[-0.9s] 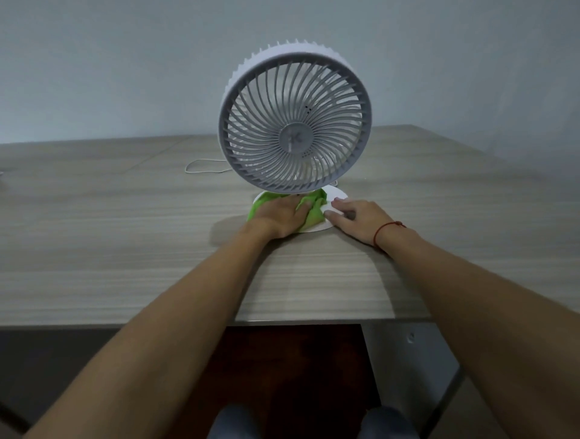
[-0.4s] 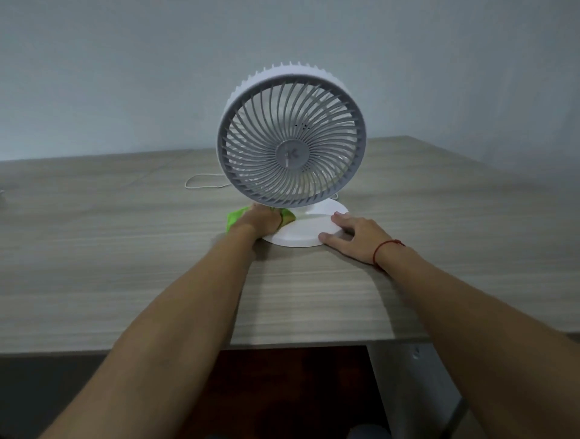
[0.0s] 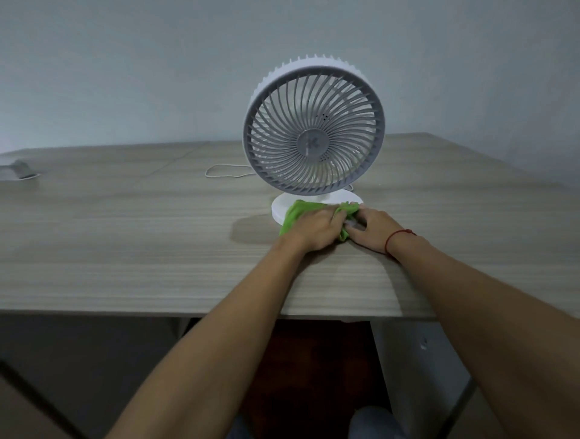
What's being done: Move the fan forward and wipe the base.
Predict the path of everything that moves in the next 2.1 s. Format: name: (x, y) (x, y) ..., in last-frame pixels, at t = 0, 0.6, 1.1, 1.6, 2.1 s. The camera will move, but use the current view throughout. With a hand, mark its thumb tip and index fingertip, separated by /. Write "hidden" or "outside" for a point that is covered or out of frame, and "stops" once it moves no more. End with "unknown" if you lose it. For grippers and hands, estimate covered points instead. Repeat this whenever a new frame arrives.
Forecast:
green cleaning cloth: (317, 218) (296, 214) (284, 213) (301, 232) (240, 226)
left hand: (342, 212)/(343, 211) (312, 203)/(305, 202) (298, 203)/(297, 198) (282, 220)/(253, 222) (227, 209)/(227, 208)
right hand: (343, 228)/(351, 220) (339, 218)/(351, 215) (336, 221)/(348, 207) (323, 205)/(342, 229) (239, 222)/(253, 222)

